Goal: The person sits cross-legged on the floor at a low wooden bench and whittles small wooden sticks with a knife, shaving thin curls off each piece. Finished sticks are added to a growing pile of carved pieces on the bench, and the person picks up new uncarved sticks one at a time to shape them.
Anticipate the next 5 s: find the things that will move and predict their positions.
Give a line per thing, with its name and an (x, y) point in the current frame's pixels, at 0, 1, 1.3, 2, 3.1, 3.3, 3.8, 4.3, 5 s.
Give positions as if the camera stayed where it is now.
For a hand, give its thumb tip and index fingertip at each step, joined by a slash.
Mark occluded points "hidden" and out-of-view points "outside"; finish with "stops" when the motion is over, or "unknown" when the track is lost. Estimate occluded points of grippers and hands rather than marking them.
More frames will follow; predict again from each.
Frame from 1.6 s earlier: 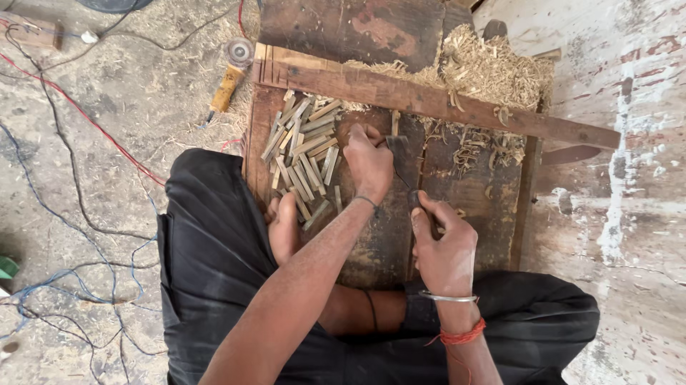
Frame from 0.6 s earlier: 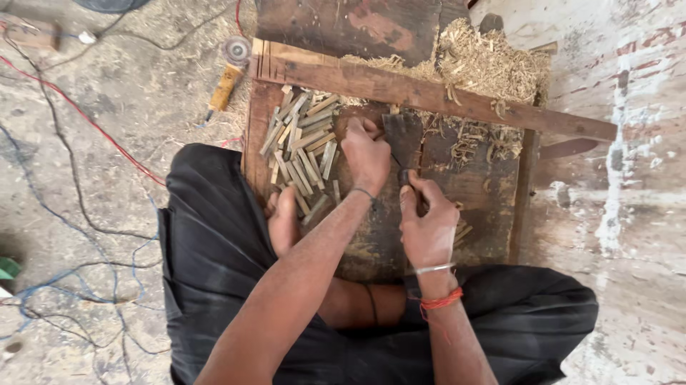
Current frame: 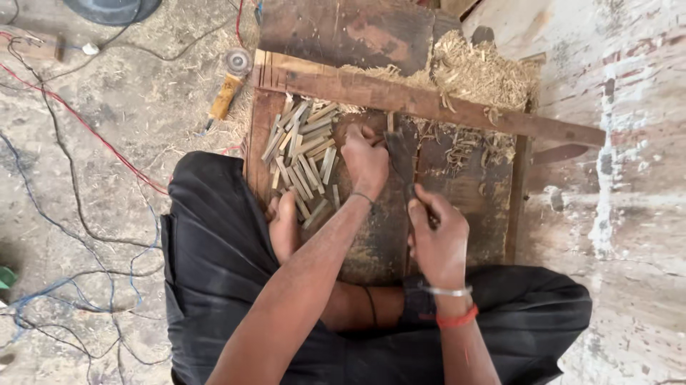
dark-bladed carving knife: (408, 180) (404, 176) (403, 163) (409, 174) (407, 178) (404, 157) (412, 165) (400, 170) (403, 177)
left hand: (375, 142)/(368, 137) (373, 147)/(367, 138) (370, 149)/(365, 140) (377, 149)/(371, 142) (374, 152)/(369, 145) (377, 141)/(371, 133) (387, 134)/(380, 127) (381, 136)/(384, 125) (380, 135)/(379, 129)
right hand: (413, 204)/(413, 190) (404, 202)/(405, 187) (405, 182)/(405, 171) (409, 199)/(410, 185) (409, 192)/(409, 178) (407, 178)/(409, 167) (422, 170)/(417, 158) (406, 188)/(407, 177) (408, 195)/(411, 181)

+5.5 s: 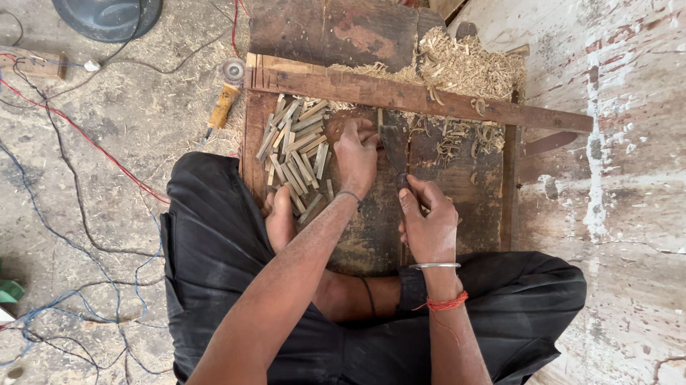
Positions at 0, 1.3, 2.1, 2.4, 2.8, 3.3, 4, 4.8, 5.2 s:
dark-bladed carving knife: (400, 173) (398, 171) (399, 179) (399, 181) (401, 171) (401, 171) (401, 180) (397, 157) (398, 164)
right hand: (404, 193)/(407, 180) (397, 191)/(403, 179) (403, 197)/(407, 184) (403, 203)/(409, 191) (402, 190)/(402, 180) (404, 194)/(406, 183) (402, 193)/(404, 184) (396, 164)/(401, 161) (403, 185)/(404, 177)

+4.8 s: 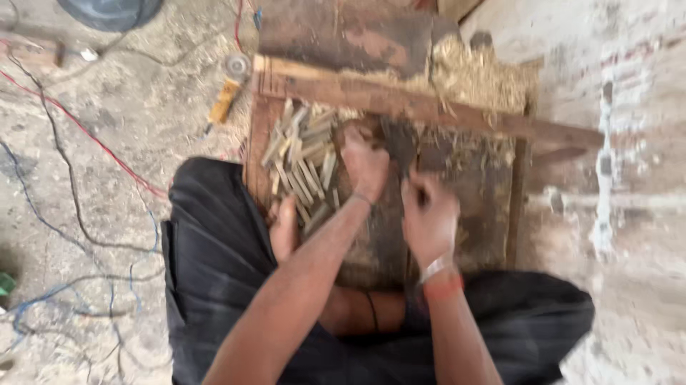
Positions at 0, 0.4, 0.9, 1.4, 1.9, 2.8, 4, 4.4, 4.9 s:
dark-bladed carving knife: (405, 166) (405, 172) (408, 178) (406, 168) (407, 167) (407, 174) (410, 181) (407, 161) (422, 189)
left hand: (373, 145)/(363, 133) (378, 149)/(368, 137) (380, 152)/(369, 138) (376, 153)/(367, 140) (379, 151)/(369, 136) (374, 147)/(365, 133) (377, 146)/(367, 135) (381, 146)/(371, 137) (387, 142)/(394, 127)
right hand: (404, 173)/(408, 170) (409, 194)/(410, 185) (410, 192)/(409, 184) (411, 185)/(410, 177) (414, 188)/(413, 180) (412, 194)/(413, 178) (411, 188)/(411, 175) (409, 179)/(410, 168) (430, 210)/(432, 195)

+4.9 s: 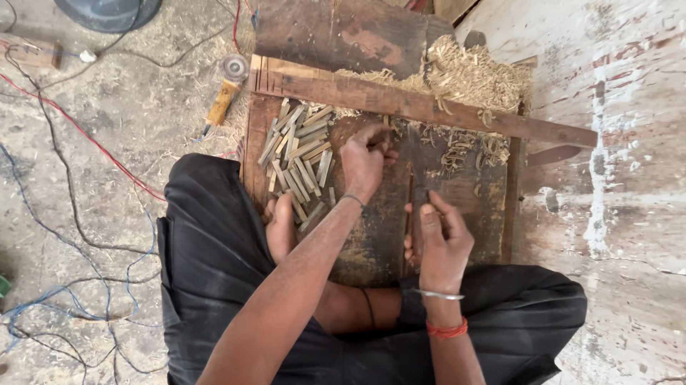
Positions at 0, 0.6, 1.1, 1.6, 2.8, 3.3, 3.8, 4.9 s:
dark-bladed carving knife: (418, 188) (425, 189) (408, 181) (402, 176) (406, 181) (405, 186) (406, 160) (400, 174)
left hand: (383, 143)/(390, 127) (379, 138)/(384, 127) (378, 137)/(377, 136) (375, 144)/(377, 136) (377, 150)/(382, 145) (377, 152)/(378, 146) (382, 146)/(385, 137) (381, 140)/(382, 142)
right hand: (426, 208)/(428, 194) (428, 207)/(431, 193) (414, 199)/(416, 187) (406, 192)/(405, 181) (411, 200)/(412, 190) (409, 195)/(409, 185) (410, 176)/(408, 170) (408, 188)/(407, 179)

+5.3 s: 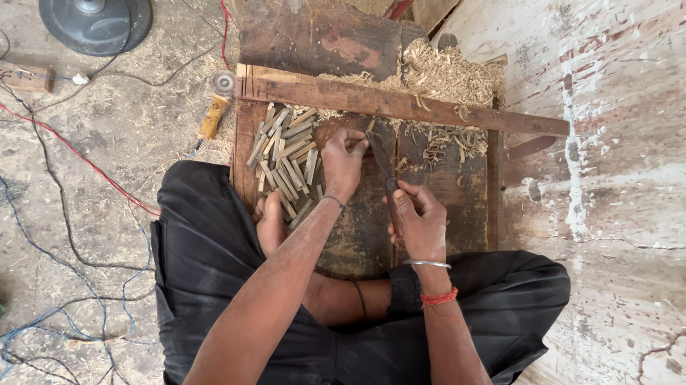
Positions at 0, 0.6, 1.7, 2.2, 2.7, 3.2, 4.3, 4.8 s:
dark-bladed carving knife: (389, 180) (390, 180) (393, 184) (390, 173) (388, 160) (387, 159) (434, 170) (437, 165)
small wooden stick: (369, 130) (374, 130) (375, 134) (376, 127) hidden hidden (395, 191) (391, 196)
left hand: (364, 142)/(360, 138) (368, 146)/(363, 141) (366, 156)/(362, 146) (366, 155)/(364, 146) (369, 150)/(362, 138) (366, 152)/(361, 139) (355, 139)/(359, 138) (386, 185)/(390, 182)
right hand: (398, 192)/(397, 184) (392, 205)/(398, 185) (395, 203)/(396, 189) (395, 193)/(398, 180) (389, 168)/(397, 163) (387, 159)/(394, 158) (438, 185)/(441, 174) (442, 181)/(443, 171)

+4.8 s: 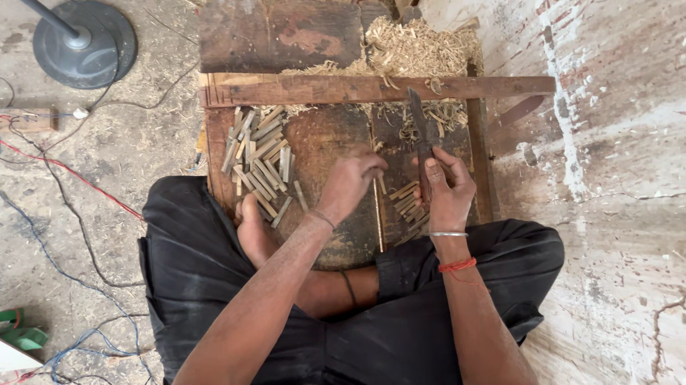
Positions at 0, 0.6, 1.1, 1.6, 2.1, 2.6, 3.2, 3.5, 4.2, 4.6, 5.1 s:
small wooden stick: hidden hidden hidden hidden (295, 154) (338, 126) (336, 121) (345, 121) (349, 123) (351, 139) (357, 142)
left hand: (378, 172)/(382, 168) (386, 172)/(387, 165) (401, 178)/(402, 161) (324, 127)/(322, 127) (301, 159)/(284, 159) (333, 137)/(337, 130) (338, 130)/(333, 127) (343, 136)/(335, 126) (331, 130)/(333, 123) (336, 129)/(344, 120) (345, 132)/(351, 123)

